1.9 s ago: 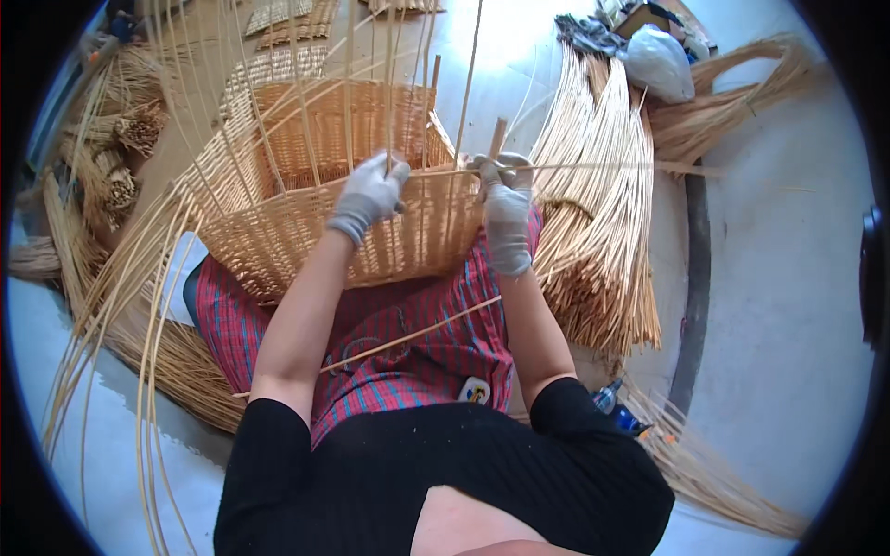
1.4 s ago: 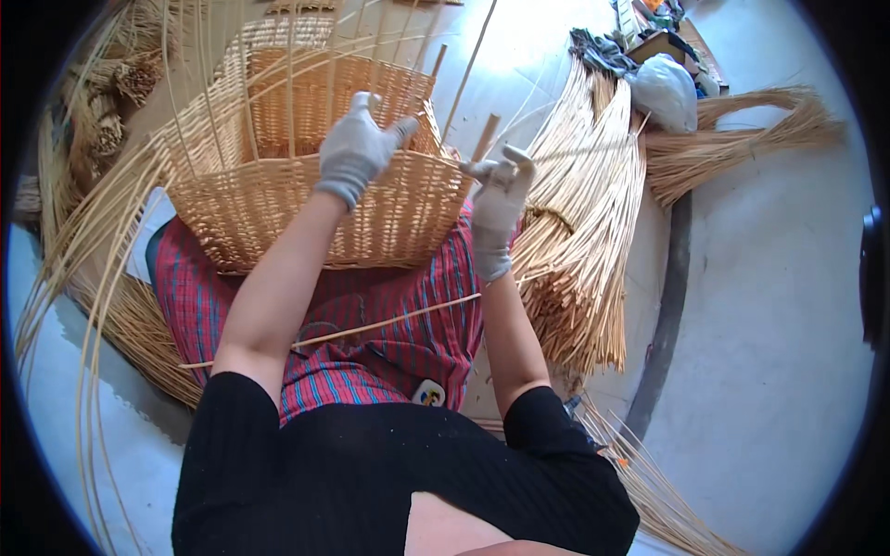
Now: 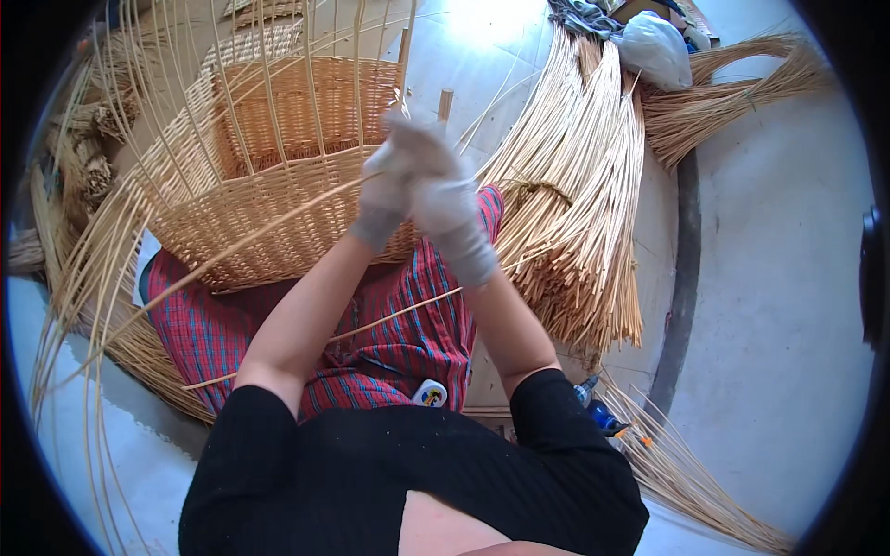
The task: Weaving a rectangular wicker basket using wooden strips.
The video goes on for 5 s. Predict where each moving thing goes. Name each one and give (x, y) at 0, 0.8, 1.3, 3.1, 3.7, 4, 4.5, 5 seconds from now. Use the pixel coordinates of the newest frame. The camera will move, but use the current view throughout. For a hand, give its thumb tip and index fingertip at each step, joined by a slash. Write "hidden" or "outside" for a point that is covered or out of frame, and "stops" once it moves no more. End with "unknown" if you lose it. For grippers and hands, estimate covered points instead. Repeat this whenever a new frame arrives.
long thin wicker strip: (257, 229) (206, 145) (221, 222) (315, 378) (113, 358) hidden hidden hidden
left hand: (428, 159)/(423, 135) (305, 125)/(275, 81) (313, 178)/(317, 170) (294, 196)/(285, 179) (195, 258)/(210, 244) (141, 327)/(156, 312) (191, 365)/(200, 364) (128, 310)/(93, 280)
right hand: (398, 157)/(407, 110) (412, 122)/(430, 111) (425, 117)/(451, 109) (290, 155)/(294, 153) (283, 158)/(286, 152) (213, 306)/(203, 290) (125, 324)/(109, 300) (147, 354)/(137, 359)

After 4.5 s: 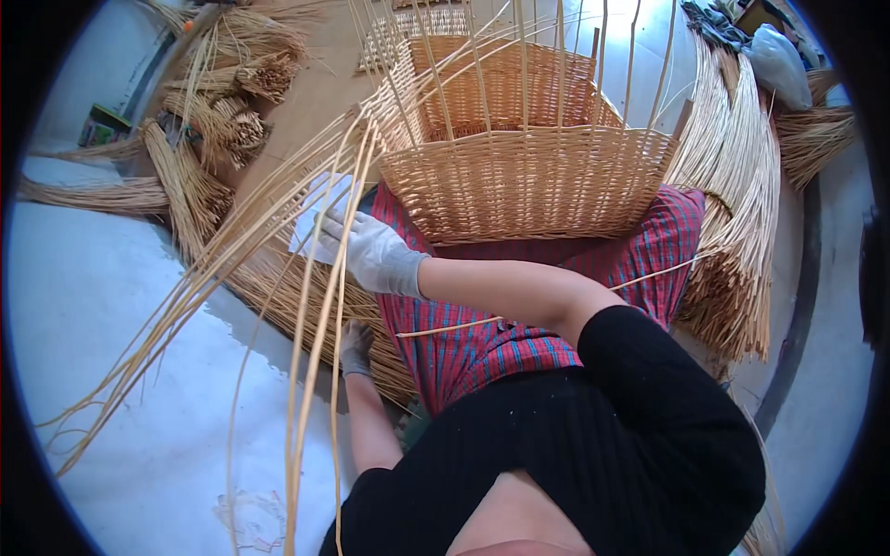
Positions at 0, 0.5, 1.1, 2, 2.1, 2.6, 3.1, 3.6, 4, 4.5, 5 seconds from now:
long thin wicker strip: hidden (316, 355) (497, 132) (600, 135) (648, 111) (360, 105) (516, 120) (598, 269) (557, 318) stops
long thin wicker strip: hidden hidden hidden hidden hidden hidden hidden hidden hidden (377, 357) (607, 75)
left hand: (351, 318)/(360, 318) (365, 236)/(311, 198) (405, 204)/(403, 188) (483, 131)/(475, 108) (506, 132)/(496, 129) (482, 161)/(477, 154) (490, 128)/(477, 133) (502, 130)/(500, 130) (327, 185)/(335, 188) (326, 171)/(321, 140) (374, 169)/(359, 165)
right hand: (323, 258)/(306, 230) (368, 289)/(350, 293) (514, 106)/(515, 98) (534, 130)/(546, 128) (527, 123)/(541, 119) (449, 112)/(445, 110) (572, 98)/(563, 85) (533, 234)/(506, 234) (390, 368)/(385, 373) (400, 353)/(409, 329) (519, 125)/(520, 106)

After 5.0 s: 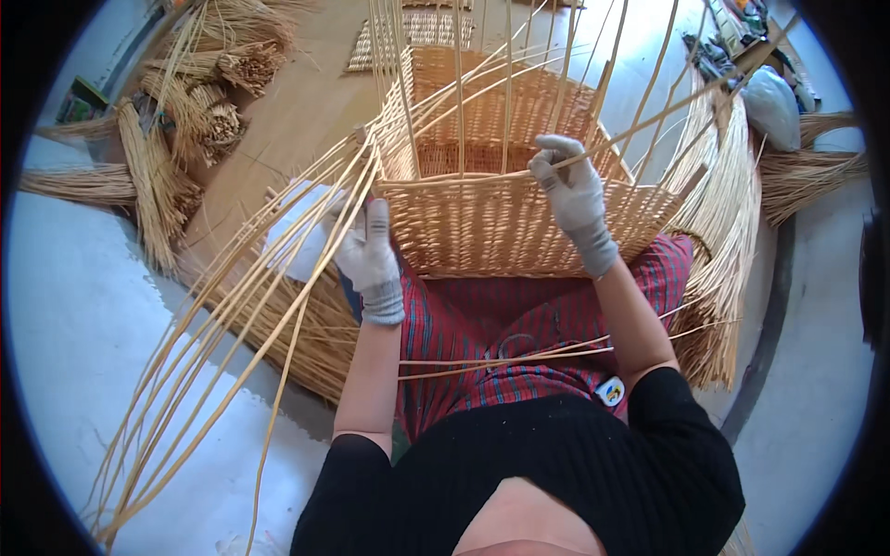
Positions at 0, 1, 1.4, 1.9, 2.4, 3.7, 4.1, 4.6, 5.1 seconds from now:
long thin wicker strip: (633, 132) (416, 45) (577, 186) (502, 68) (683, 199) (645, 134) (685, 210) (711, 234) (695, 207)
left hand: (370, 203)/(352, 193) (409, 170)/(377, 156) (383, 195)/(374, 185) (468, 160)/(462, 170) (467, 118)/(440, 112) (535, 157)/(529, 165) (548, 164)/(535, 163) (593, 150)/(582, 141) (596, 172)/(580, 177)
right hand: (531, 169)/(535, 149) (412, 55)/(417, 0) (579, 189)/(577, 185) (513, 77)/(523, 40) (602, 183)/(593, 179) (563, 154)/(601, 122) (662, 177)/(665, 169) (673, 207)/(673, 201) (717, 196)/(712, 177)

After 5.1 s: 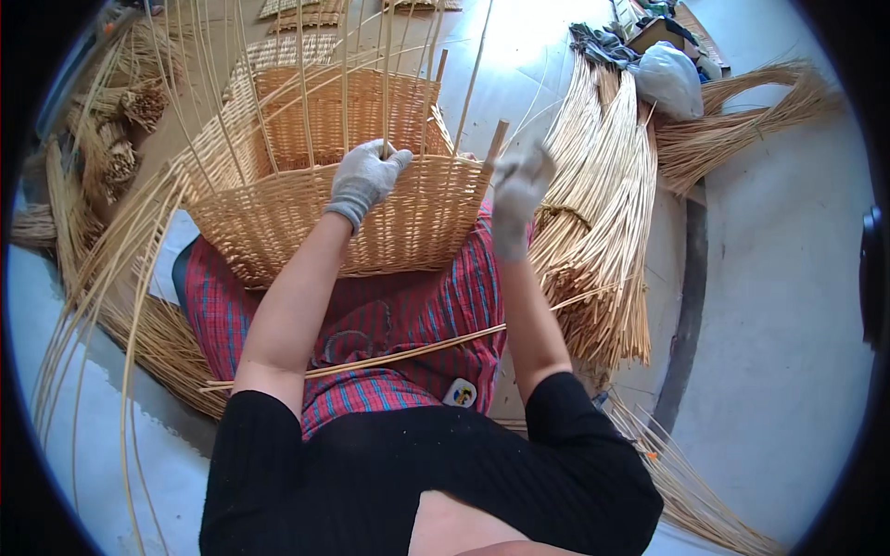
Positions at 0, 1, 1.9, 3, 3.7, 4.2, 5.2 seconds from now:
rectangular wicker basket: (334, 174) (352, 170) (348, 166) (343, 164) (339, 165) (320, 175) (327, 177)
long thin wicker strip: (515, 164) (593, 167) (455, 147) (523, 154) (478, 90) (286, 177) (412, 329)
left hand: (404, 154)/(393, 164) (474, 159)/(470, 128) (461, 129)/(440, 123) (480, 166)/(472, 133) (478, 72)/(484, 33) (336, 163)/(339, 164) (426, 189)/(412, 159)
right hand: (538, 145)/(534, 128) (576, 166)/(567, 149) (459, 159)/(454, 154) (572, 130)/(551, 111) (464, 139)/(463, 145) (441, 153)/(458, 116) (414, 152)/(413, 149)

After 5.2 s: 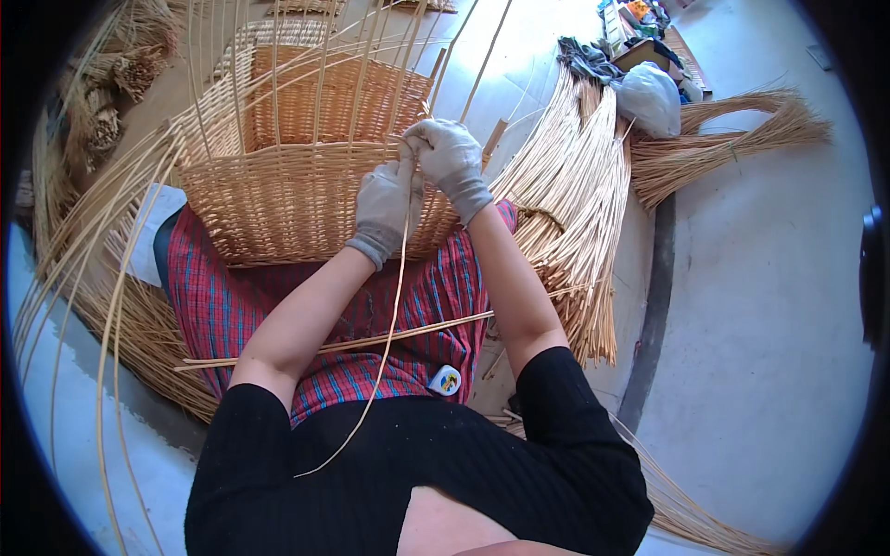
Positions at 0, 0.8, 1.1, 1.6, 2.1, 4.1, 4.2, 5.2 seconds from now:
rectangular wicker basket: (323, 156) (321, 154) (330, 159) (330, 159) (347, 161) (349, 160) (350, 160) (340, 162)
long thin wicker strip: (395, 313) (372, 300) (387, 367) hidden hidden hidden hidden hidden
long thin wicker strip: hidden hidden hidden hidden hidden (272, 48) (298, 79) (332, 39)
left hand: (420, 176)/(409, 146) (284, 270)/(268, 259) (303, 354)/(301, 333) (166, 397)/(158, 398) (153, 234)/(149, 219) (253, 144)/(248, 156) (254, 146)/(249, 156) (316, 132)/(312, 152)
right hand: (410, 140)/(409, 137) (403, 155)/(399, 137) (429, 206)/(429, 187) (392, 236)/(387, 220) (192, 126)/(250, 88) (316, 65)/(342, 35) (330, 73)/(357, 47) (350, 38)/(394, 2)

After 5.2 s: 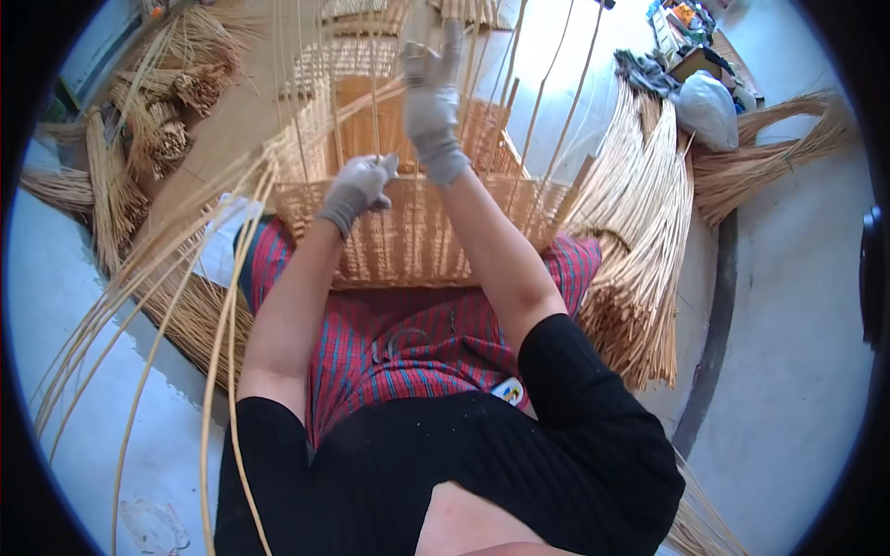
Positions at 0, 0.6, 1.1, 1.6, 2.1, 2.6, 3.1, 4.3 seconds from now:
long thin wicker strip: (410, 76) (587, 199) (473, 157) (468, 189) (421, 306) stops
left hand: (394, 156)/(391, 174) (467, 179)/(458, 169) (459, 174)/(442, 172) (432, 183)/(440, 158) (451, 161)/(454, 147) (466, 161)/(462, 167) (450, 198)/(470, 162) (194, 201)/(196, 172)
right hand: (423, 70)/(459, 33) (504, 179)/(512, 175) (458, 152)/(459, 132) (496, 173)/(496, 163) (475, 185)/(470, 169) (482, 141)/(480, 135) (498, 190)/(499, 166) (363, 200)/(366, 208)

